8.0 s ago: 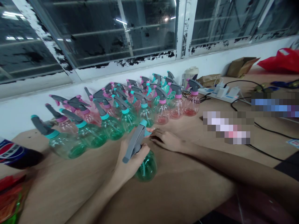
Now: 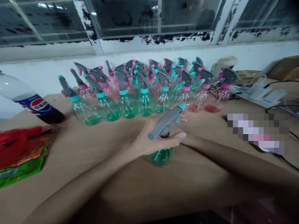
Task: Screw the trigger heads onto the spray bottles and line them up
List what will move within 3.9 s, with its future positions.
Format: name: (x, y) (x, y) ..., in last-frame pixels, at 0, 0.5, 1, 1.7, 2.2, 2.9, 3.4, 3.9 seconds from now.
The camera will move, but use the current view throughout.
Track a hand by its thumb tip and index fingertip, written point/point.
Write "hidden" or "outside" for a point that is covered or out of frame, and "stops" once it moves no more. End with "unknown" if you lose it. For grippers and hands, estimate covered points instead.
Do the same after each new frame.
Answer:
green spray bottle with grey trigger head: (161, 144) (158, 145) (156, 146) (51, 142) (53, 125) (58, 113) stops

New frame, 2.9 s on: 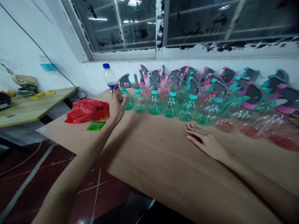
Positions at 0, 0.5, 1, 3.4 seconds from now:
green spray bottle with grey trigger head: (139, 99) (140, 99) hidden (199, 142)
left hand: (127, 96)/(122, 93) (144, 100)/(133, 103) unknown

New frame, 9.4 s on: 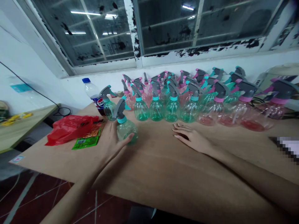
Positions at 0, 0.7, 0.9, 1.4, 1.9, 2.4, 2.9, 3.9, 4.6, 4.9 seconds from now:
green spray bottle with grey trigger head: (125, 128) (124, 110) (125, 108) (126, 105) stops
green spray bottle with grey trigger head: (141, 108) (141, 108) (141, 108) (141, 108) (142, 107) (139, 113) (169, 134) (167, 132) (174, 134) (174, 134)
left hand: (130, 133)/(122, 119) (128, 113)/(120, 105) (129, 110)/(122, 104) (135, 109)/(127, 101) (146, 107)/(134, 97) (144, 112)/(134, 104) (174, 139)/(165, 127) (174, 120)/(173, 107) (189, 117)/(190, 110) (188, 117)/(188, 112)

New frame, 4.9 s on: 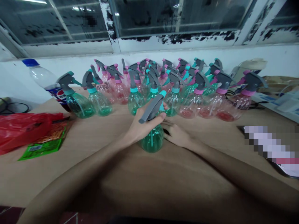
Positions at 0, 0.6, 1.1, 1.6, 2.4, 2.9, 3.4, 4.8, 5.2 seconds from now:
green spray bottle with grey trigger head: (152, 133) (151, 134) (151, 135) (138, 144) (139, 143) (143, 134) hidden (147, 141) (147, 140)
left hand: (165, 113)/(166, 107) (162, 117)/(167, 107) (162, 117)/(166, 107) (148, 126)/(149, 123) (150, 126)/(153, 118) (154, 116)/(155, 113) unknown

